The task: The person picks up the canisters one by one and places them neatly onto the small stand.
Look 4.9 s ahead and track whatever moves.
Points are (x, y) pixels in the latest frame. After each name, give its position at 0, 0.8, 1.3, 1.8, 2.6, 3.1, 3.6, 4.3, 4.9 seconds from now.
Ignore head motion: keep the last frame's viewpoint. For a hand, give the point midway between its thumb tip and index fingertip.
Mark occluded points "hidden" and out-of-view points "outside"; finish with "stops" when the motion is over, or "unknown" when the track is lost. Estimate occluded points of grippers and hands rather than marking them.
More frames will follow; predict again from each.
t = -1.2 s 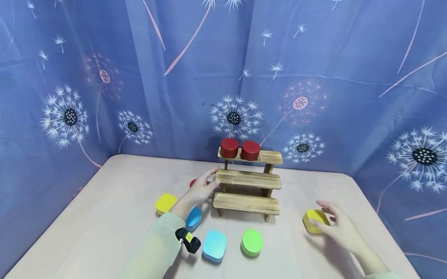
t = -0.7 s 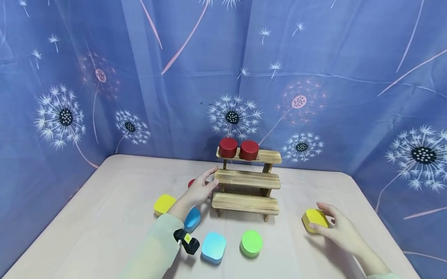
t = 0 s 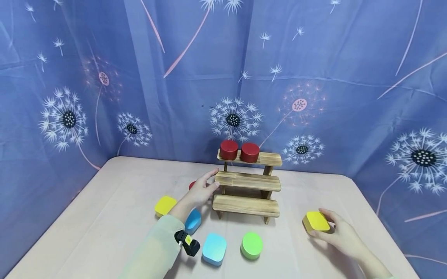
yellow square canister: (316, 223) (311, 213) (305, 204) (300, 191) (290, 174) (286, 164) (280, 159) (274, 155) (272, 154)
right hand: (317, 219) (314, 210) (307, 199) (302, 187) (293, 169) (289, 159) (282, 154) (275, 150) (273, 149)

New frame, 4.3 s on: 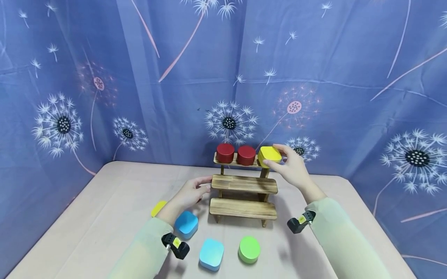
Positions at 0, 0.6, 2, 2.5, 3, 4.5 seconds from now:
left hand: (214, 181) (214, 181) (211, 179) (211, 181) (210, 180) (188, 168)
right hand: (271, 152) (269, 152) (261, 186) (239, 201) (215, 204) (191, 192)

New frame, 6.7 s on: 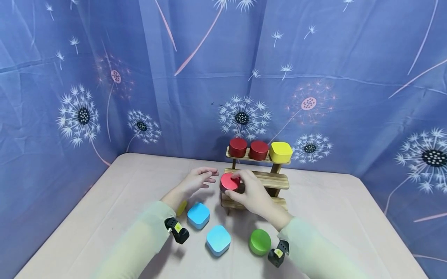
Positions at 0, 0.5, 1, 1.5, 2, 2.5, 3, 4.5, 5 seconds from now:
red round canister: (230, 184) (236, 177) (234, 172) stops
blue square canister: (198, 215) (198, 215) (198, 215) (198, 215) (198, 215) (198, 215) (198, 216) (213, 213) (224, 209)
right hand: (231, 185) (237, 177) (236, 173) (241, 178) (231, 200) (214, 213) (204, 211) (218, 213) (229, 209)

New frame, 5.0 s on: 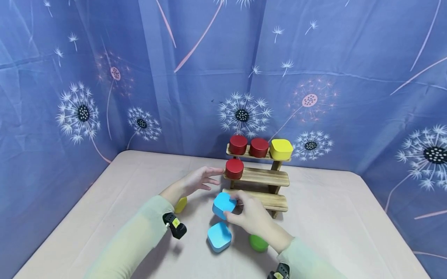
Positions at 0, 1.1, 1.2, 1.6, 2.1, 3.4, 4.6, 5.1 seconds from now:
blue square canister: (224, 206) (249, 188) (251, 185) (256, 177) (254, 173) stops
yellow square canister: (181, 205) (181, 205) (181, 205) (181, 205) (181, 205) (181, 205) (176, 199) (199, 201)
left hand: (220, 170) (220, 171) (220, 171) (220, 172) (220, 172) (207, 165) (192, 160) (201, 163)
right hand: (229, 206) (256, 190) (259, 187) (262, 179) (261, 176) (208, 201) (181, 202) (203, 201)

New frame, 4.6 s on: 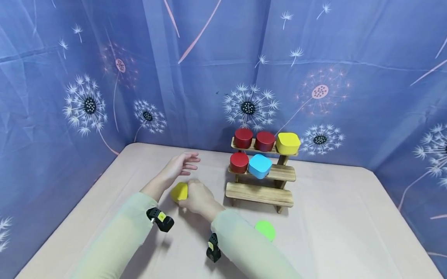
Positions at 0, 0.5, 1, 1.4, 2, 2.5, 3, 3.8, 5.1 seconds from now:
yellow square canister: (180, 193) (202, 195) (223, 197) (241, 196) (275, 186) (286, 172) stops
left hand: (197, 154) (206, 157) (223, 162) (225, 164) (225, 166) stops
right hand: (186, 196) (207, 195) (229, 196) (247, 196) (283, 186) (293, 172) (294, 169) (282, 205) (265, 233)

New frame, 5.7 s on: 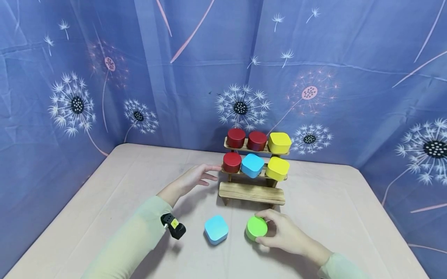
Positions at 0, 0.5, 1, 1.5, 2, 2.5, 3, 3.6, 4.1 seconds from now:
green round canister: (256, 229) (250, 219) (244, 208) (241, 197) (236, 192) stops
right hand: (258, 227) (252, 218) (246, 207) (243, 195) (238, 191) (238, 190) (245, 191) (236, 215) (223, 224)

